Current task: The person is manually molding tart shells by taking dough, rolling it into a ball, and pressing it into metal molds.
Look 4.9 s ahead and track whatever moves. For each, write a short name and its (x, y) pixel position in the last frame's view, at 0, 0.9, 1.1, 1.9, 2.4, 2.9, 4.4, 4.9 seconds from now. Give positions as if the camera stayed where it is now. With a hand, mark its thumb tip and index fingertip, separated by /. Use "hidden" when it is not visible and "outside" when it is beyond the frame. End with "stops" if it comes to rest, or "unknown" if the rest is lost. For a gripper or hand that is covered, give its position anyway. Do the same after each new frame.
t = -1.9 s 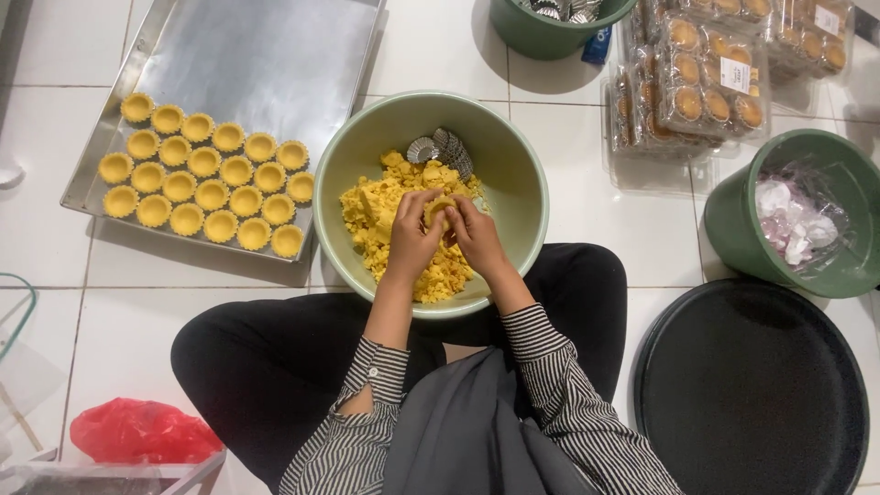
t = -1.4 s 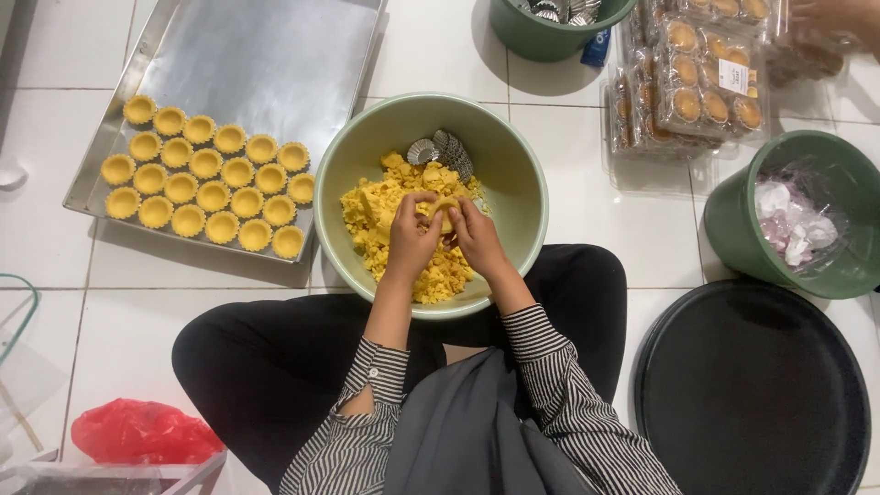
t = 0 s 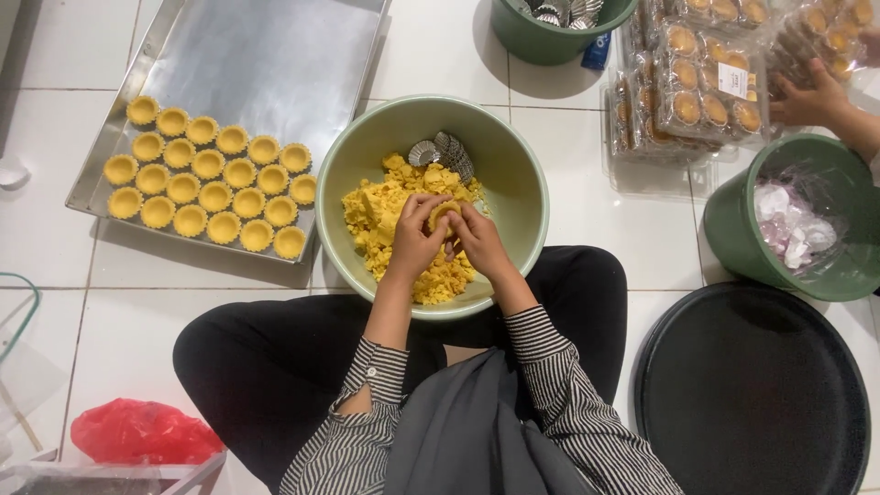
fluted metal tart mold lined with yellow dough: (444, 217) (450, 237) (447, 233) (441, 230) (437, 229) (444, 228) (436, 207) (397, 184)
left hand: (442, 214)/(452, 198) (434, 190)/(454, 198) (435, 205)/(455, 207) (427, 212)/(446, 205) (416, 207)/(440, 197) (420, 205)/(440, 201) (418, 205)/(418, 192) (390, 180)/(388, 160)
right hand: (451, 214)/(441, 214) (500, 226)/(431, 174) (495, 216)/(443, 174) (468, 240)/(457, 158) (496, 235)/(431, 176) (476, 236)/(431, 180) (435, 212)/(437, 202) (387, 212)/(395, 145)

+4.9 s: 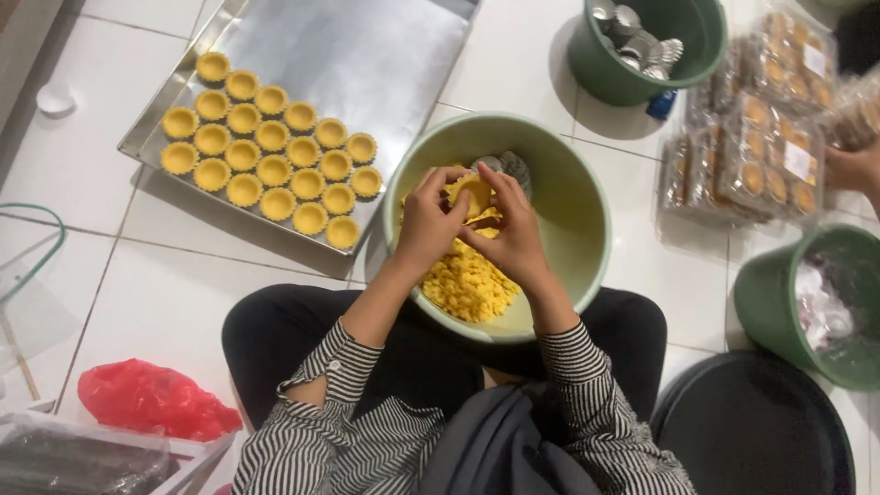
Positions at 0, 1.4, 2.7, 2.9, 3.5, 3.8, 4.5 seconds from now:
fluted metal tart mold lined with yellow dough: (469, 197) (391, 135) stops
fluted metal tart mold: hidden (487, 166) (439, 186) (434, 184) (433, 180) (436, 177) (453, 207)
left hand: (466, 192)/(468, 172) (378, 145)/(374, 125) (433, 193)/(445, 179) (430, 188)/(442, 177) (430, 186)/(438, 174) (432, 186)/(441, 174) (448, 207)/(458, 205)
right hand: (457, 224)/(483, 160) (491, 172)/(501, 162) (482, 271)/(500, 256) (511, 300)/(501, 282) (483, 315)/(494, 303) (482, 310)/(495, 305) (502, 274)/(500, 269)

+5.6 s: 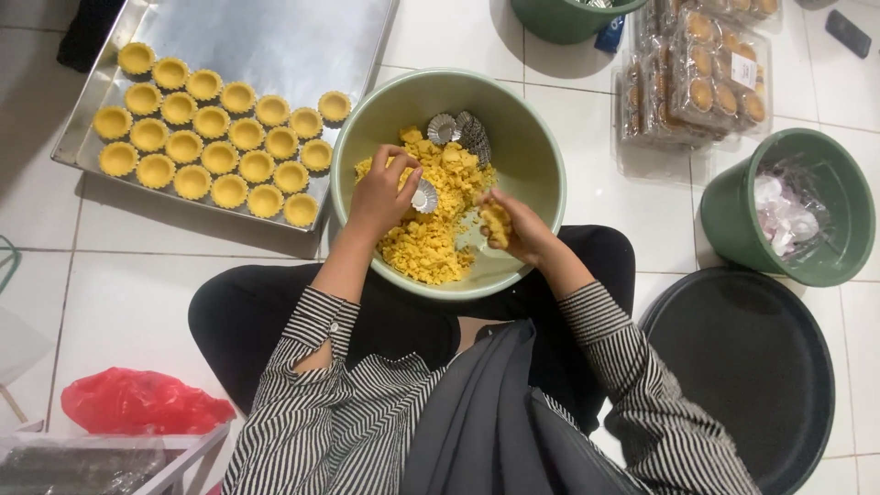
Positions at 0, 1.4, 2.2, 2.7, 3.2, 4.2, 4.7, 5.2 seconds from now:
fluted metal tart mold: (422, 197) (422, 197) (422, 197) (422, 197) (422, 197) (422, 184) (454, 202) (450, 192)
ball of yellow dough: (495, 224) (495, 214) hidden hidden (485, 203) (491, 185) (500, 199) (449, 187)
left hand: (417, 171)/(413, 169) (439, 183)/(472, 191) (433, 194)/(464, 189) (442, 188)/(467, 181) (440, 183)/(451, 166) (411, 170)/(414, 161) (449, 181)/(457, 179) (461, 183)/(458, 173)
right hand: (489, 190)/(479, 198) (520, 173)/(495, 211) (452, 210)/(450, 178) (453, 209)/(453, 175) (511, 169)/(483, 193) (521, 165)/(494, 156) (519, 164)/(495, 186) (471, 184)/(475, 158)

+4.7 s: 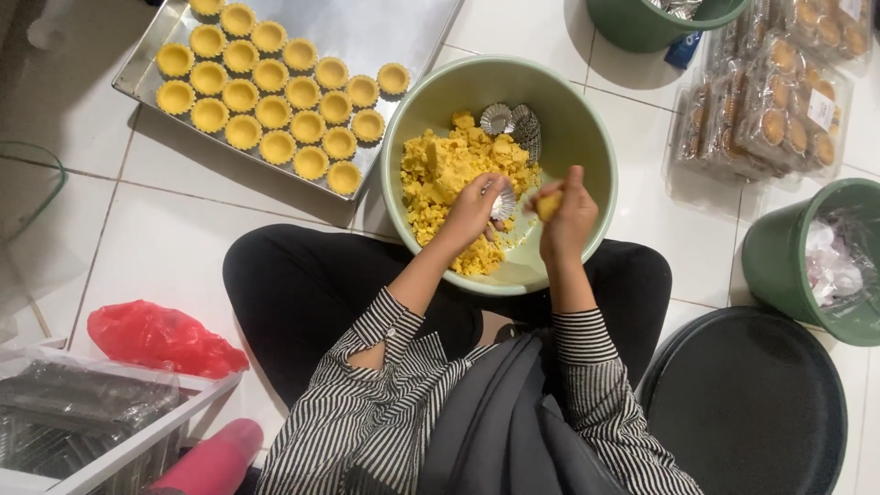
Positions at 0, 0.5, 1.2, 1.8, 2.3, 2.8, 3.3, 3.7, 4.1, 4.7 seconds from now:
ball of yellow dough: (549, 205) (499, 184) stops
left hand: (499, 179)/(506, 177) (512, 182)/(509, 172) (497, 190)/(489, 180) (499, 192)/(495, 176) (492, 190)/(491, 176) (488, 192)/(490, 175) (493, 196)/(489, 177) (485, 188)/(484, 176) (488, 196)/(494, 176) (490, 194)/(490, 174)
right hand: (576, 173)/(546, 191) (524, 184)/(531, 160) (499, 198)/(499, 184) (500, 199)/(493, 194) (501, 197)/(494, 199) (504, 196)/(504, 181) (509, 196)/(504, 182) (502, 195)/(497, 183) (501, 196)/(504, 179) (503, 194)/(503, 178)

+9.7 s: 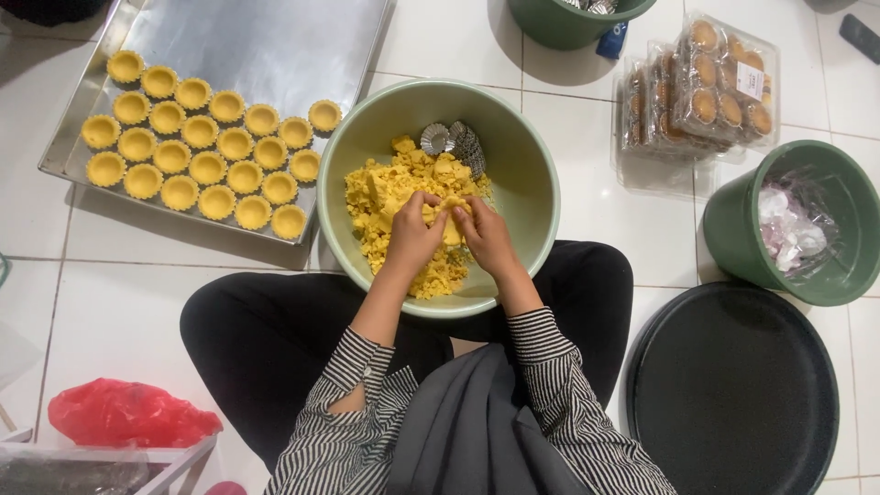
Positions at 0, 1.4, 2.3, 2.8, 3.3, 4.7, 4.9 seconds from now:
fluted metal tart mold: (451, 212) (452, 205) (455, 212) (438, 215) (429, 208) stops
ball of yellow dough: (451, 208) (452, 201) (456, 209) (438, 213) (429, 208) stops
left hand: (444, 215)/(439, 203) (450, 209)/(443, 191) (447, 212)/(433, 180) (434, 217)/(434, 208) (434, 219)/(439, 203) (441, 215)/(428, 190) (428, 193)/(423, 192)
right hand: (458, 211)/(455, 201) (460, 205)/(452, 204) (456, 209)/(456, 196) (430, 225)/(436, 177) (430, 254)/(436, 185) (446, 239)/(465, 167) (439, 232)/(462, 169)

